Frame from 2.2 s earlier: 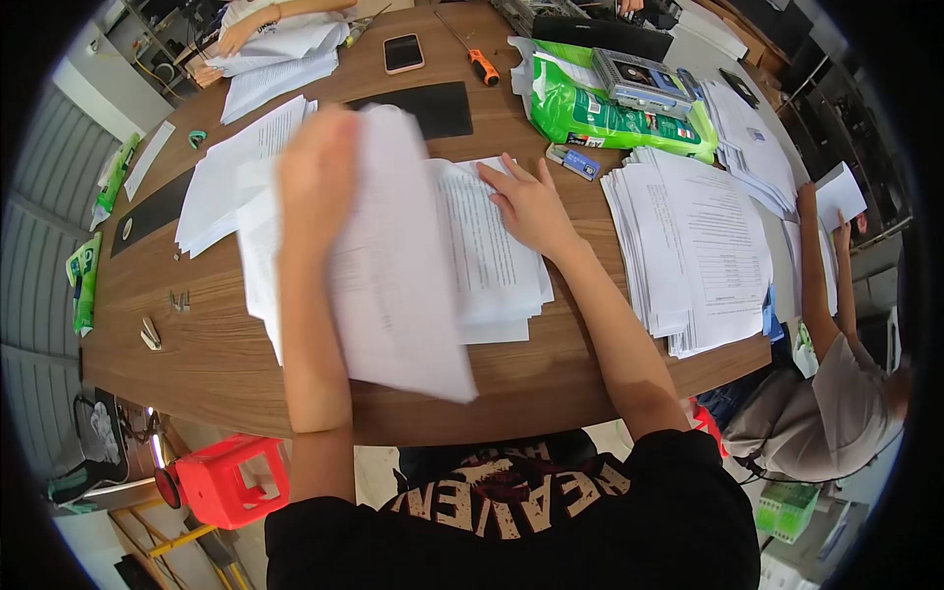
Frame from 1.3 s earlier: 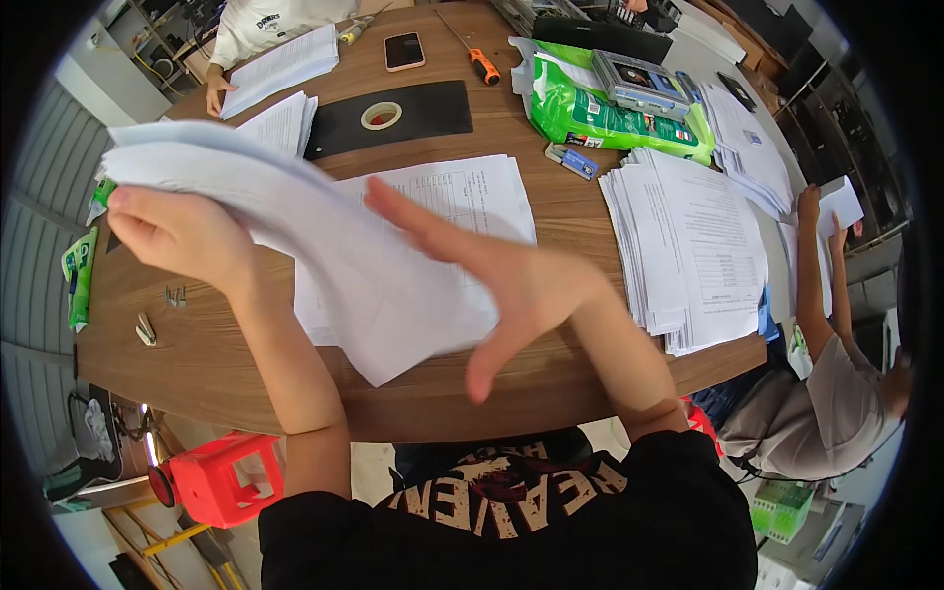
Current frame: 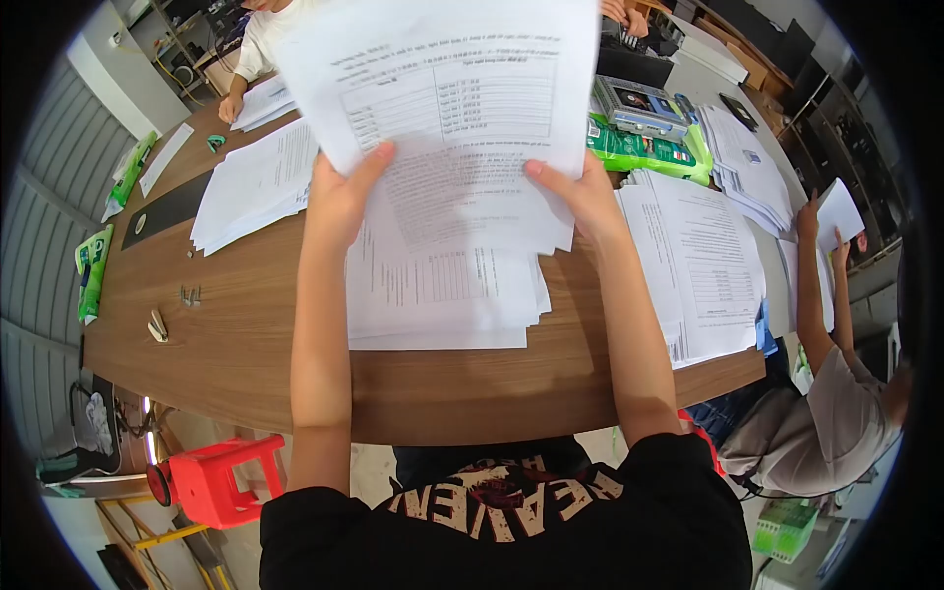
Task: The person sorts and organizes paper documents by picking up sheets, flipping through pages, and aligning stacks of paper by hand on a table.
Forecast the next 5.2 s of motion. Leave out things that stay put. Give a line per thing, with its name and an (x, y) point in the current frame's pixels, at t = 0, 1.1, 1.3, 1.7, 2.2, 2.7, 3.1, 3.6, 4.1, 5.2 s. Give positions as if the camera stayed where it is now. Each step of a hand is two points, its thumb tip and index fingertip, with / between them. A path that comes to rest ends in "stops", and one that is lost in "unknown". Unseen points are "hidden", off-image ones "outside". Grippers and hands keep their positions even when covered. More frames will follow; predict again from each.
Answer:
bunch of printed white sheets: (450, 118) (462, 121) (444, 98) (448, 88) (463, 81) (493, 286) (592, 332) (656, 291) (681, 222) (693, 259)
left hand: (388, 143)/(377, 120) (410, 178)/(402, 155) (404, 179)/(385, 152) (414, 164)/(393, 149) (413, 159)/(395, 145) (394, 244)/(389, 218) (483, 309)/(496, 265) (583, 286)/(578, 264) (630, 231)/(615, 211) (668, 246)/(661, 232)
right hand: (530, 165)/(531, 141) (519, 186)/(518, 169) (520, 182)/(519, 155) (517, 187)/(516, 157) (523, 165)/(528, 129) (659, 315)/(650, 249) (695, 361)/(683, 357) (761, 329)/(748, 324) (777, 349)/(784, 340) (776, 338)/(779, 333)

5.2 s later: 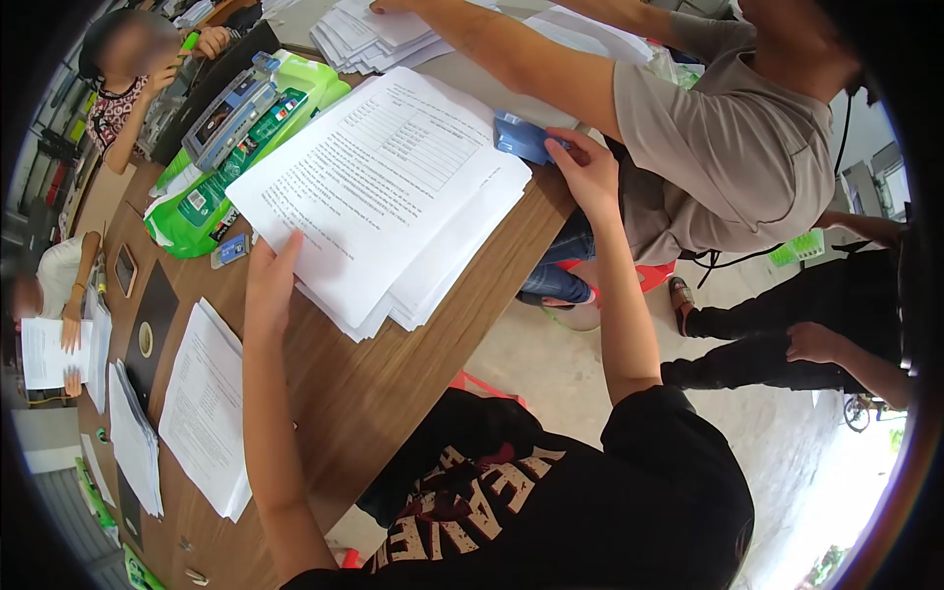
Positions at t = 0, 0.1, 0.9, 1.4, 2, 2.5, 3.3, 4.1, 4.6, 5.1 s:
bunch of printed white sheets: hidden hidden hidden (216, 421) (193, 439) (160, 551) (191, 444) (170, 492) (207, 424) (159, 548)
left hand: (298, 232)/(296, 216) (297, 230)/(296, 217) (201, 367)/(167, 353) (186, 378)/(162, 365) (129, 420)/(138, 412) (104, 539)/(98, 526) (141, 402)/(137, 394) (106, 453)/(107, 449) (158, 368)/(160, 364) unknown
right hand: (549, 144)/(551, 133) (550, 144)/(552, 134) (447, 300)/(444, 279) (199, 368)/(176, 348) (156, 429)/(129, 401) (202, 363)/(179, 346) (153, 366)/(135, 334) (201, 339)/(178, 331) (173, 362)/(153, 353) (200, 345)/(180, 326)

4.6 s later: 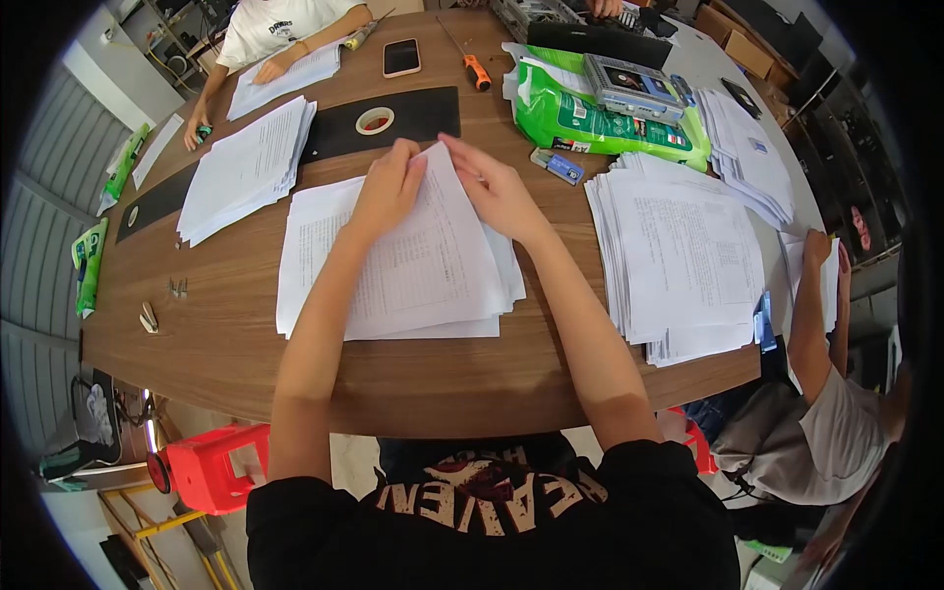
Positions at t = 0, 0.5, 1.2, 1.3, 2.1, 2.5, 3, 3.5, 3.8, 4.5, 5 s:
bunch of printed white sheets: (406, 251) (211, 291) (404, 251) (398, 250) (393, 250) (394, 249) (279, 258) (379, 247) (383, 254) (345, 212) (371, 218)
left hand: (420, 160)/(418, 159) (135, 141)/(160, 151) (381, 144)/(388, 155) (342, 140)/(353, 152) (420, 143)/(418, 153) (393, 141)/(394, 149) (197, 121)/(234, 107) (369, 127)/(366, 138) (308, 130)/(322, 139) (227, 98)/(244, 119) (192, 156)/(224, 150)
right hand: (456, 177)/(441, 147) (470, 192)/(469, 159) (488, 143)/(479, 107) (498, 136)/(490, 104) (464, 180)/(454, 122) (444, 174)/(441, 103) (470, 164)/(474, 139) (454, 186)/(453, 161) (484, 141)/(460, 126) (497, 130)/(448, 119) (462, 258)/(475, 219)

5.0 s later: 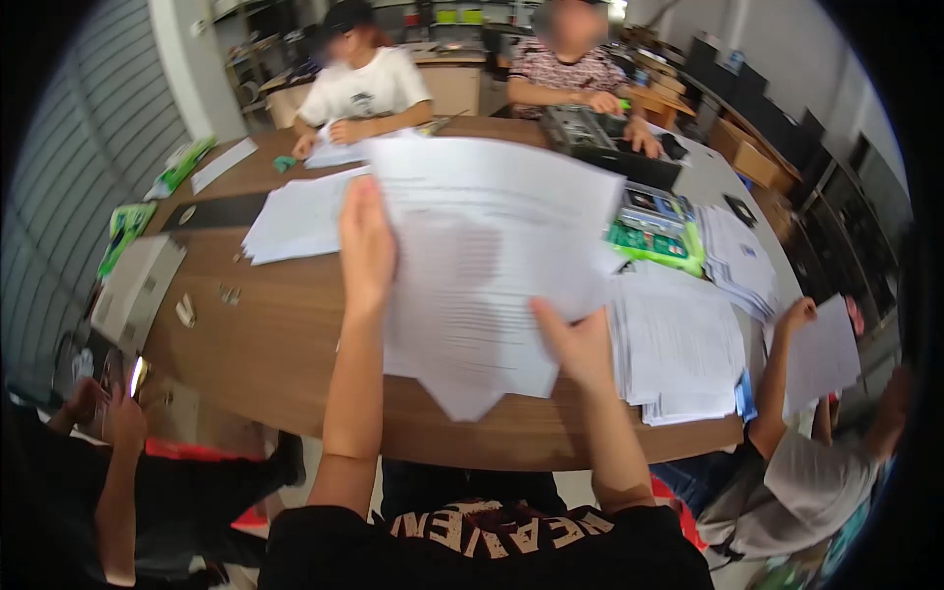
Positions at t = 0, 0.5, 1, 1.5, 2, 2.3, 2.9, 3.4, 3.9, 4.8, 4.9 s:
bunch of printed white sheets: (487, 265) (528, 281) (534, 283) (562, 308) (552, 308) (547, 298) (529, 308) (556, 358) (503, 443) (694, 347) (695, 345)
left hand: (367, 182)/(384, 189) (442, 327)/(456, 299) (441, 346)/(450, 329) (454, 361)/(454, 338) (462, 360)/(460, 344) (474, 374)/(472, 349) (466, 361)/(467, 351) (445, 367)/(454, 346) (473, 382)/(483, 378) (518, 305)/(524, 313) (522, 310)/(527, 319)
right hand: (536, 301)/(544, 281) (587, 292)/(592, 282) (585, 352)/(591, 312) (563, 370)/(572, 338) (546, 378)/(543, 356) (547, 380)/(541, 365) (543, 379)/(538, 365) (601, 388)/(605, 353) (623, 421)/(618, 401) (725, 394)/(725, 385) (727, 392)/(725, 383)

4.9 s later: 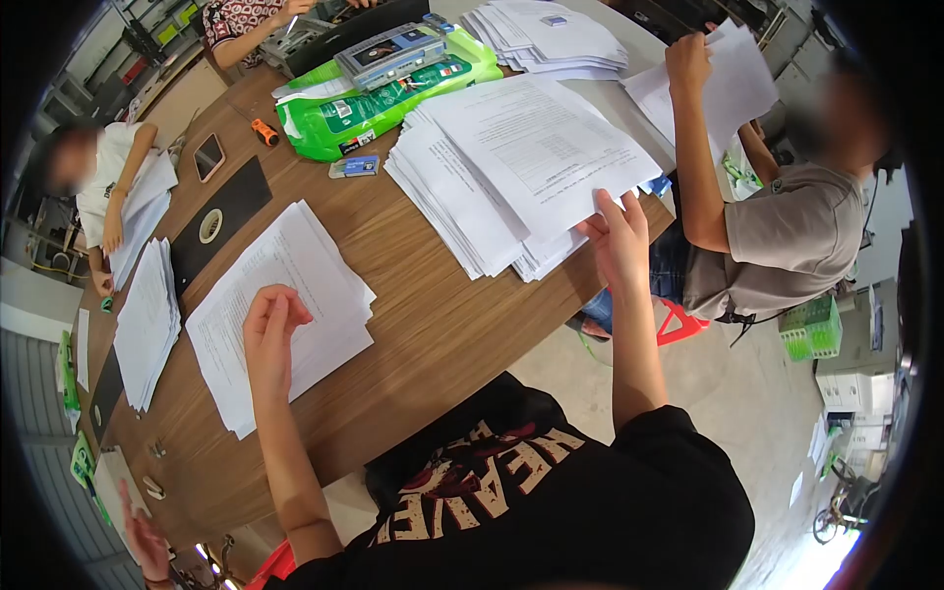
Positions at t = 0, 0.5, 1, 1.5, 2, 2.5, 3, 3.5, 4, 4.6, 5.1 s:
bunch of printed white sheets: hidden hidden (279, 316) (279, 316) (279, 316) (279, 316) (279, 316) (257, 327) (177, 407) (253, 331) (168, 393)
small flat blue packet: (656, 184) (656, 184) (656, 184) (648, 165) (642, 170) stops
left hand: (281, 295)/(294, 297) (331, 292)/(343, 298) (341, 287)/(352, 290) (593, 200)/(600, 188) (592, 205)/(598, 192) (293, 258)/(268, 224) (272, 298)/(245, 276) (221, 277)/(197, 259) (66, 411)/(82, 386) (208, 250)/(213, 257) (63, 401)/(81, 373)
right hand: (607, 191)/(600, 179) (607, 202)/(597, 198) (659, 216)/(659, 209) (667, 177)/(670, 178) (664, 178)/(669, 173) (721, 231)/(723, 219) (282, 250)/(265, 228) (268, 262)/(233, 244) (285, 234)/(270, 213) (241, 268)/(215, 234) (293, 243)/(272, 220)

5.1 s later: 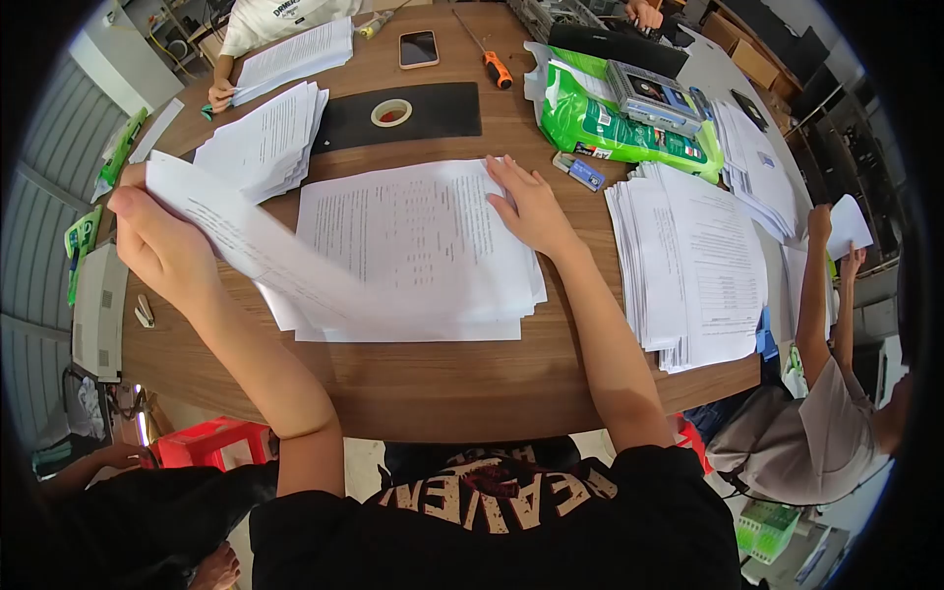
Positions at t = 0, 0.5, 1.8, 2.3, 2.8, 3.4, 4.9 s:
bunch of printed white sheets: (273, 258) (404, 253) (287, 290) (396, 244) (238, 366) (395, 260) (465, 196)
left hand: (121, 184)/(174, 164) (416, 142)/(417, 159) (123, 192)/(147, 170) (408, 138)/(406, 148) (98, 232)/(121, 230) (425, 143)/(426, 141) (274, 303)/(331, 204)
right hand: (497, 198)/(492, 162) (474, 192)/(458, 141) (490, 200)/(485, 165) (466, 188)/(459, 123) (497, 194)/(496, 162) (466, 194)/(454, 143) (572, 215)/(620, 137)

